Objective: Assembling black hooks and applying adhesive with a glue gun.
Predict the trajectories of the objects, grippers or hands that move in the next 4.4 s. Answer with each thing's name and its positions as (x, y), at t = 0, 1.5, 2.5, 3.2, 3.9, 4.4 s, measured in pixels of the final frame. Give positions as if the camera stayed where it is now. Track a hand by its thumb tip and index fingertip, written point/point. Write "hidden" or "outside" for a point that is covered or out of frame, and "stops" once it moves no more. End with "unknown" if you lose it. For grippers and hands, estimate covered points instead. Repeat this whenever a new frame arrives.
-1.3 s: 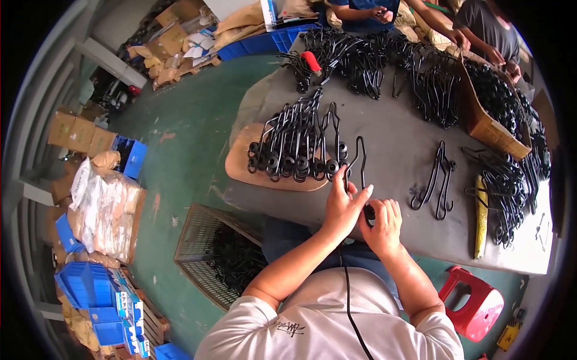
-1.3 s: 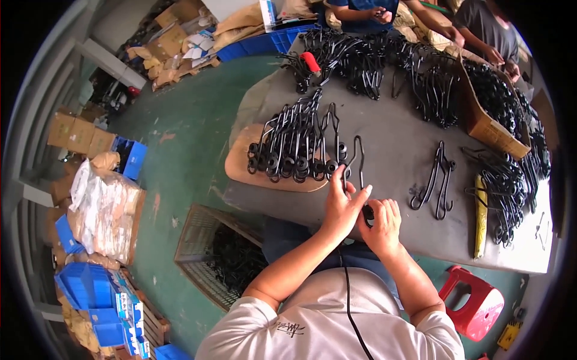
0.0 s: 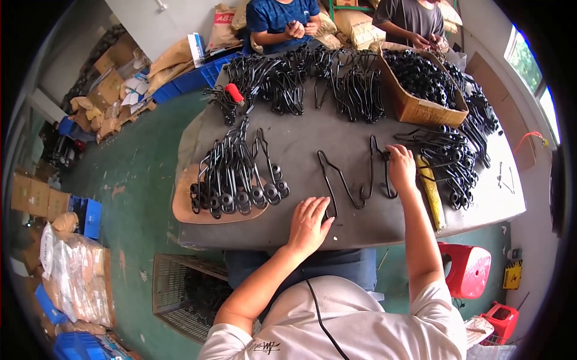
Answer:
black wire double hook: (338, 184) (332, 182) (323, 196) (320, 194) (323, 188) (326, 185)
black plastic roller: hidden (297, 198) (305, 211) (307, 220) (307, 208) (313, 208)
left hand: (331, 218)/(326, 197) (287, 200)/(292, 194) (296, 206)/(312, 205) (303, 207)/(308, 206) (298, 207)/(298, 200) (304, 206)/(308, 203)
right hand: (388, 158)/(386, 144) (342, 193)/(340, 185) (332, 203)/(330, 196) (328, 209)/(329, 200) (329, 205)/(331, 196) (331, 205)/(334, 195)

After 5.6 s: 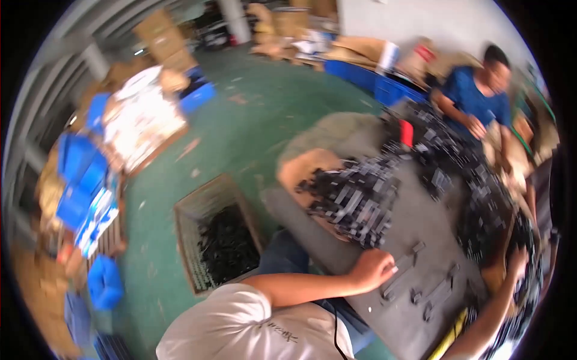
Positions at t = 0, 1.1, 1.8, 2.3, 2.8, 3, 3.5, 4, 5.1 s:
black wire double hook: (403, 267) (406, 258) (378, 245) (373, 251) (376, 252) (375, 255) (378, 257) (394, 253) (403, 231)
black plastic roller: hidden hidden (394, 294) (377, 288) (376, 290) (375, 289) (376, 291) (389, 282) (404, 253)
left hand: (389, 265)/(384, 262) (404, 267)/(407, 239) (387, 255)/(379, 236) (382, 257)/(377, 242) (383, 261)/(378, 243) (384, 264)/(378, 246) (386, 265)/(377, 249) (394, 265)/(394, 239) (396, 283)/(404, 262)
right hand: (508, 235)/(512, 234) (472, 259)/(469, 253) (386, 293)/(398, 284) (366, 286)/(380, 281) (366, 288)/(380, 285) (365, 287)/(377, 285) (366, 288)/(379, 285) (383, 276)/(394, 275) (489, 254)/(495, 249)

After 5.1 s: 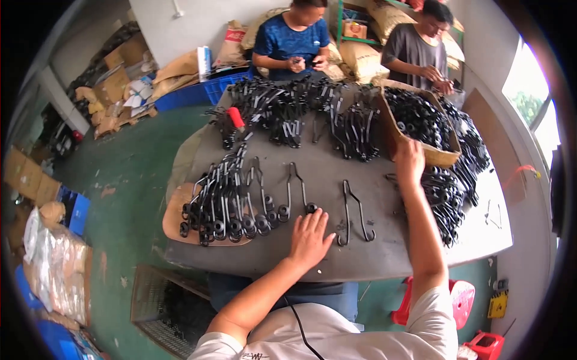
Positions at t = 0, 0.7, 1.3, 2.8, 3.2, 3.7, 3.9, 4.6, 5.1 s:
black wire double hook: (353, 213) (353, 213) (353, 213) (331, 231) (329, 239) (337, 237) (338, 238) (331, 238) (338, 239)
black plastic roller: hidden hidden hidden (306, 246) (311, 254) (318, 253) (313, 249) (315, 247) hidden
left hand: (333, 235)/(325, 214) (341, 225)/(333, 207) (334, 226)/(343, 226) (296, 240)/(304, 238) (303, 245)/(310, 246) (317, 248)/(320, 247) (321, 247)/(319, 244) (322, 244)/(316, 241) (328, 244)/(324, 237)
right hand: (401, 148)/(402, 140) (408, 114)/(411, 108) (341, 238)/(339, 221) (336, 239)/(332, 226) (335, 244)/(332, 230) (337, 250)/(339, 235) (338, 251)/(343, 237) (416, 141)/(417, 138) (419, 132)/(416, 126)

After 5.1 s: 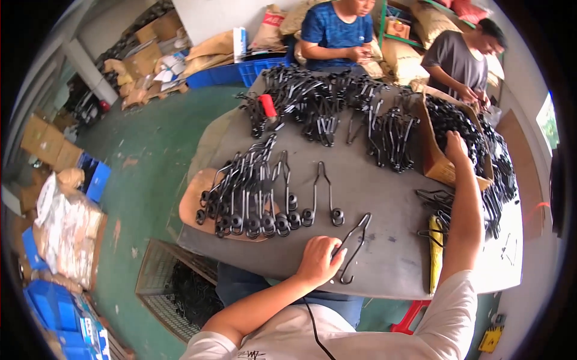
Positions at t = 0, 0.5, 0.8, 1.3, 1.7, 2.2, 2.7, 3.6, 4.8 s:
black wire double hook: (352, 247) (353, 249) (356, 245) (338, 234) (327, 231) (326, 232) (332, 236) (348, 242) (361, 230)
black plastic roller: hidden hidden hidden hidden hidden hidden hidden (332, 271) (346, 252)
black plastic roller: hidden hidden (407, 226) (365, 260) (338, 262) (339, 262) (340, 267) (358, 269) (371, 255)
left hand: (342, 251)/(339, 244) (347, 251)/(341, 240) (356, 254)/(347, 225) (349, 241)/(332, 220) (334, 236)/(324, 221) (332, 233)/(323, 223) (340, 240)/(326, 229) (347, 250)/(350, 238) (331, 258)/(333, 242)
right hand: (450, 144)/(447, 137) (449, 135)/(456, 133) (414, 223)/(410, 215) (361, 264)/(367, 248) (330, 265)/(338, 255) (332, 263)/(341, 255) (332, 271)/(344, 256) (354, 267)/(360, 263) (363, 250)/(370, 248)

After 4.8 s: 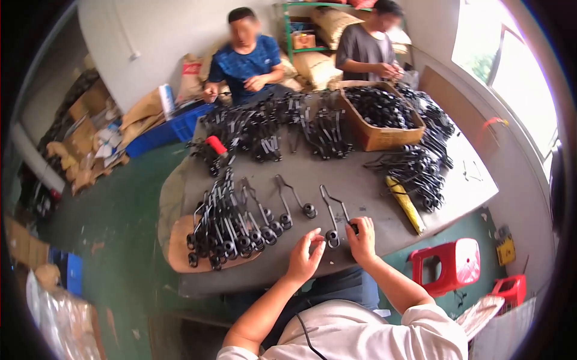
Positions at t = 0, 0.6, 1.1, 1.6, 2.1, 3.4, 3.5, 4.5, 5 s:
black wire double hook: (289, 197) (289, 197) (288, 200) (334, 190) (356, 183) stops
black wire double hook: (335, 212) (298, 193) (295, 195) (340, 184) (365, 178) stops
black plastic roller: (332, 237) (298, 213) (299, 216) hidden hidden hidden hidden hidden hidden
bunch of black hooks with rollers: (221, 225) (221, 225) (225, 226) (291, 216) (326, 211) stops
oval wooden board: (212, 244) (212, 244) (212, 244) (212, 244) (212, 244) (224, 244) (228, 246) (233, 252) (233, 252)
yellow wrapped stick: (406, 204) (406, 204) (406, 204) (406, 204) hidden (404, 226) (403, 226) (363, 243) (310, 252)
black hook with rollers: hidden hidden hidden hidden hidden hidden hidden (268, 230) (254, 234)
left hand: (322, 245)/(317, 231) (200, 224)/(179, 221) (211, 220)/(208, 213) (275, 208)/(269, 207) (308, 202)/(296, 201) (256, 246)/(236, 228) (260, 247)/(239, 228) (262, 224)/(264, 216) (253, 227)/(246, 226)
right hand: (346, 228)/(350, 224) (303, 196)/(307, 184) (296, 205)/(299, 182) (345, 187)/(347, 177) (387, 186)/(389, 175) (407, 229)/(401, 232) (406, 229)/(401, 231) (372, 260)/(364, 250) (323, 268)/(315, 237)

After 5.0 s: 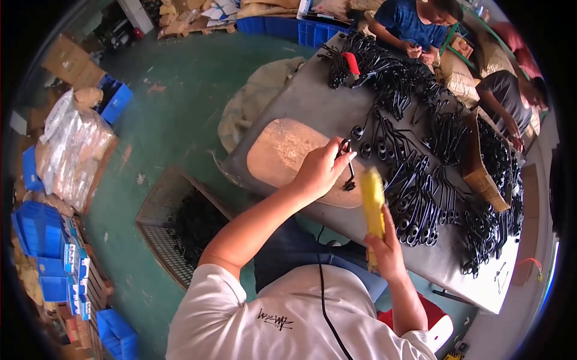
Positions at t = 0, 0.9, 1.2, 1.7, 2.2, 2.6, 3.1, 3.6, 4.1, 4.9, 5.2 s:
yellow wrapped stick: (374, 216) (422, 198) (356, 206) (359, 199) (369, 195) (355, 198) (349, 197) (354, 201) (387, 172) (366, 188) (365, 186)
black hook with rollers: (347, 162) (347, 169) (343, 167) (350, 172) (243, 191) hidden hidden hidden hidden hidden hidden
black hook with rollers: hidden hidden hidden hidden hidden hidden (392, 163) (364, 153) (334, 163) (354, 163) (327, 170)
left hand: (351, 155)/(344, 149) (353, 168)/(344, 164) (347, 172)/(339, 167) (356, 178)/(345, 171) (200, 176)/(211, 161) (187, 203)/(165, 197) (393, 171)/(391, 157) (372, 124)/(381, 133) (344, 146)/(337, 151) (359, 165)/(351, 163) (325, 162)/(318, 163)
right hand: (370, 239)/(385, 206) (397, 238)/(425, 206) (356, 227)/(364, 195) (362, 217)/(371, 185) (368, 211)/(376, 184) (354, 219)/(363, 191) (344, 216)/(357, 191) (349, 218)/(360, 192) (374, 210)/(394, 177) (365, 209)/(375, 178) (361, 208)/(373, 179)

